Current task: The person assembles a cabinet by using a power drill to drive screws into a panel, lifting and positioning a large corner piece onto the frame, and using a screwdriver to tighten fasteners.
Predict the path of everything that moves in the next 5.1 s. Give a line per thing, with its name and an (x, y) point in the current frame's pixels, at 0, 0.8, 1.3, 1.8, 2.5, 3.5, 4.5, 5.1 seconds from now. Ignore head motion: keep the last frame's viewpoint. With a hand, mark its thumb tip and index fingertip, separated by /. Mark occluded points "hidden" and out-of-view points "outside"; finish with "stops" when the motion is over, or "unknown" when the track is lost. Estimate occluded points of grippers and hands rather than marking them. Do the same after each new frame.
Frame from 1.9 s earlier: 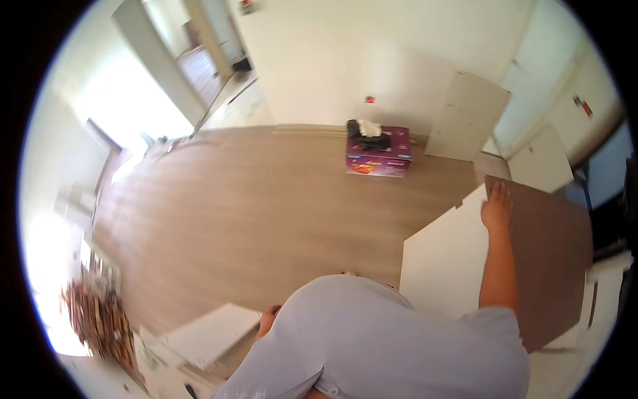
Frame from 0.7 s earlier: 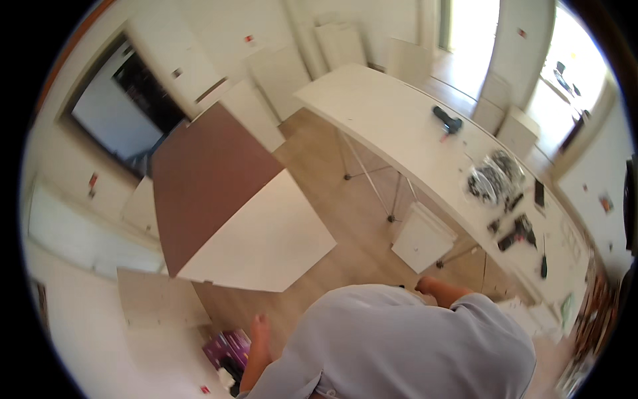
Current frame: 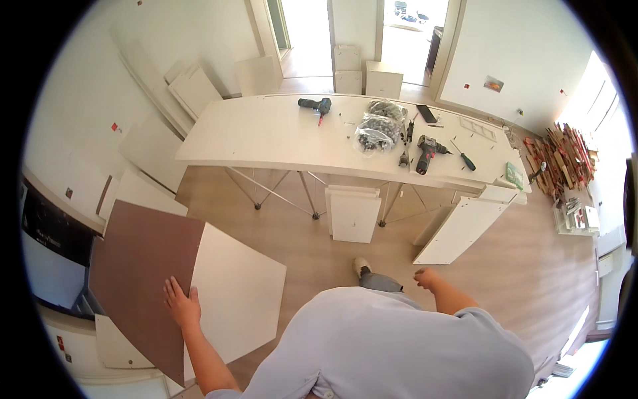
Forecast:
handful of small dark fasteners: hidden hidden hidden hidden hidden (407, 134) (387, 127) hidden
left hand: (193, 291)/(171, 278) (211, 274)/(177, 260) (209, 280)/(175, 268) (211, 274)/(176, 263) (217, 270)/(180, 264) (210, 277)/(175, 267) (213, 275)/(178, 266) (218, 277)/(180, 267)
right hand: (414, 278)/(414, 274) (400, 148)/(399, 145) (405, 151)/(402, 147) (404, 154)/(402, 153) (409, 155)/(403, 155) (403, 133)/(400, 132) (383, 121)/(382, 124) (344, 136)/(346, 135)

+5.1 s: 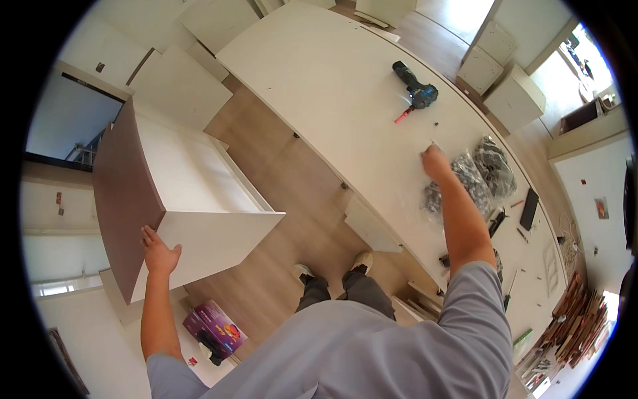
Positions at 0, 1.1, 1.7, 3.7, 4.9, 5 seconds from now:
green-handled screwdriver: (507, 297) (507, 297) (507, 297) (209, 377) (104, 285) (103, 275)
handful of small dark fasteners: hidden (362, 248) hidden (212, 377) hidden hidden
left hand: (176, 248)/(145, 226) (186, 244)/(156, 220) (281, 298)/(300, 307) (204, 371)/(208, 370) (92, 285)/(94, 283) (91, 275)/(92, 274)
right hand: (424, 152)/(429, 152) (366, 228)/(363, 241) (276, 338)/(274, 328) (222, 376)/(214, 367) (113, 289)/(110, 280) (112, 280)/(109, 270)

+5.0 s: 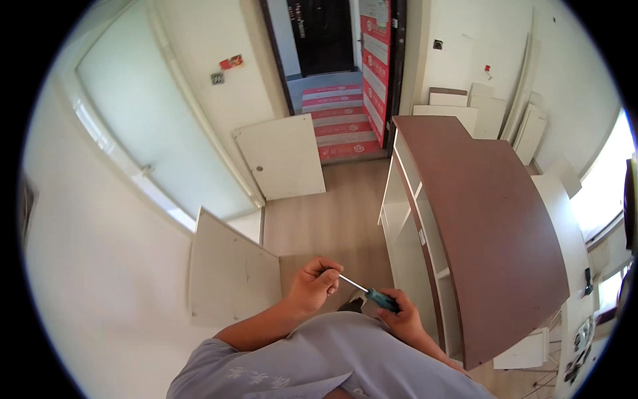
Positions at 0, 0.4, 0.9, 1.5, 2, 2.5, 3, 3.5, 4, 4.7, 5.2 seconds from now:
green-handled screwdriver: (371, 293) (367, 201) (382, 172) (412, 125) (410, 106) (403, 103) (408, 106) (429, 119) (435, 116) stops
small metal cam lock: hidden (343, 187) (383, 163) (437, 122) (429, 86) (425, 92) (431, 101) (445, 125) stops
handful of small dark fasteners: hidden (322, 190) (336, 162) (359, 145) hidden hidden hidden hidden hidden hidden hidden
left hand: (335, 270)/(337, 270) (332, 189)/(338, 186) (343, 156)/(346, 162) (369, 142)/(369, 148) (391, 128)/(389, 132) (391, 106)/(392, 117) (397, 109)/(398, 117) (423, 120)/(418, 126) (434, 117)/(427, 122) (442, 117)/(431, 116) (445, 118)/(434, 116)
right hand: (378, 310)/(383, 292) (368, 221)/(373, 206) (374, 187)/(383, 181) (402, 130)/(412, 134) (400, 106)/(410, 111) (393, 104)/(403, 108) (397, 106)/(410, 108) (427, 142)/(441, 148) stops

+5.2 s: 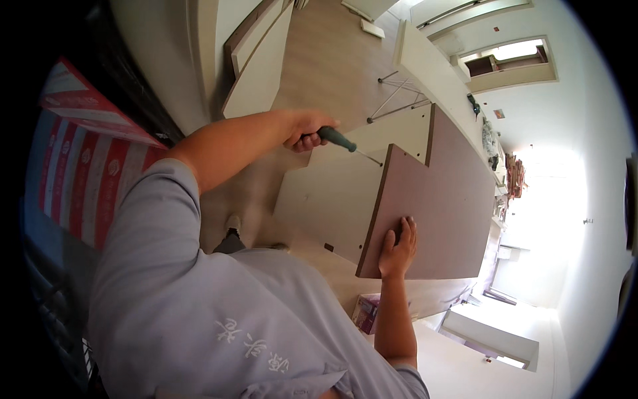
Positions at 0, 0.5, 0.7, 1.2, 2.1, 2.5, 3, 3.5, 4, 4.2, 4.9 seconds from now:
green-handled screwdriver: (348, 145) (352, 150) (350, 149) (347, 145) (307, 204) (339, 240) (304, 255) (313, 258) (314, 254) (314, 253) (306, 249)
handful of small dark fasteners: hidden hidden hidden hidden hidden (263, 229) (260, 213) (260, 209) (259, 206) (260, 208) hidden
left hand: (337, 125)/(322, 141) (345, 138)/(319, 146) (338, 143)/(318, 136) (328, 147)/(318, 142) (304, 228)/(286, 227) (275, 218)/(272, 226) (270, 198)/(270, 208) (270, 197)/(277, 201) (265, 202)/(277, 196) (274, 194)/(279, 198) (281, 198)/(283, 200)

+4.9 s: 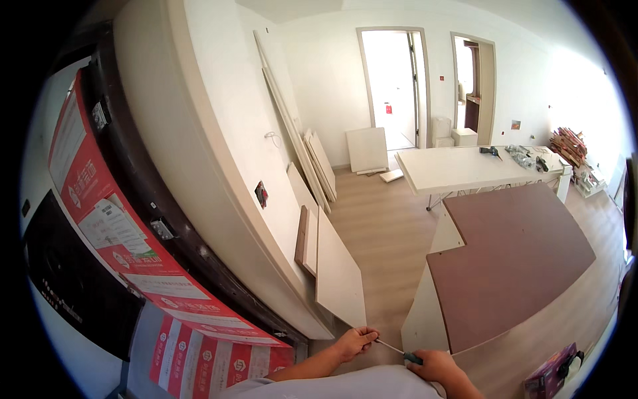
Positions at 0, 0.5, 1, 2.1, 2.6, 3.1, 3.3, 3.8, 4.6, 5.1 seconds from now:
green-handled screwdriver: (407, 355) (408, 355) (406, 351) (406, 344) (411, 332) (416, 345) (417, 338) (414, 345) (397, 349) (395, 348)
small metal cam lock: hidden hidden (402, 317) (442, 330) (442, 330) (446, 331) (444, 331) hidden hidden hidden
left hand: (376, 332)/(379, 334) (378, 336)/(379, 337) (401, 313)/(403, 314) (383, 337)/(381, 359) (401, 318)/(391, 340) (404, 357)/(398, 351) (407, 340)/(404, 352) (396, 360)/(391, 351) (383, 361)/(381, 358) (384, 360)/(384, 348)
right hand: (408, 366)/(414, 360) (413, 365)/(418, 362) (403, 353)/(404, 356) (414, 342)/(413, 338) (421, 330)/(417, 327) (422, 343)/(420, 338) (422, 342)/(419, 339) (423, 355)/(416, 356) (424, 322)/(416, 333) (408, 325)/(405, 333)

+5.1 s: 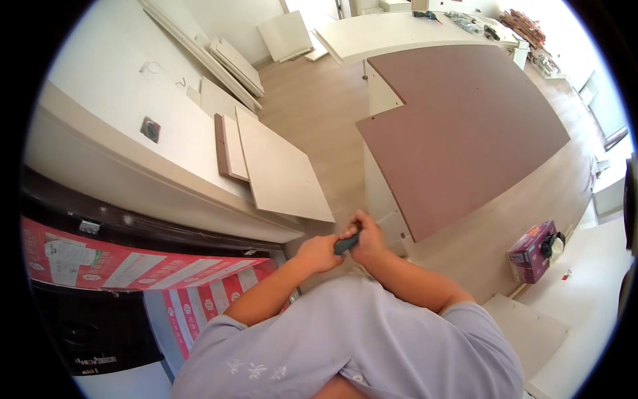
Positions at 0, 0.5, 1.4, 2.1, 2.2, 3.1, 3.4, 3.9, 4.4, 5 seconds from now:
green-handled screwdriver: (349, 242) (335, 231) (330, 148) (316, 137) (317, 136) (338, 101) (340, 98) (338, 106) (349, 100) (350, 93)
small metal cam lock: hidden hidden (298, 141) hidden hidden (344, 71) (362, 71) (363, 77) (373, 79) (373, 77)
handful of small dark fasteners: hidden (292, 263) (288, 149) (277, 135) hidden hidden hidden hidden hidden hidden
left hand: (342, 260)/(339, 244) (291, 254)/(294, 254) (282, 140)/(289, 136) (277, 121)/(287, 127) (282, 121)/(292, 129) (339, 68)/(339, 72) (314, 106)/(321, 120) (319, 110)/(332, 126) (334, 103)/(340, 118) (344, 103)/(335, 105)
right hand: (356, 212)/(355, 223) (323, 240)/(323, 241) (335, 156)/(343, 154) (318, 143)/(324, 142) (319, 141)/(326, 142) (334, 105)/(335, 99) (337, 99)/(335, 94) (365, 104)/(367, 97) (408, 83)/(415, 73) (407, 83)/(415, 73)

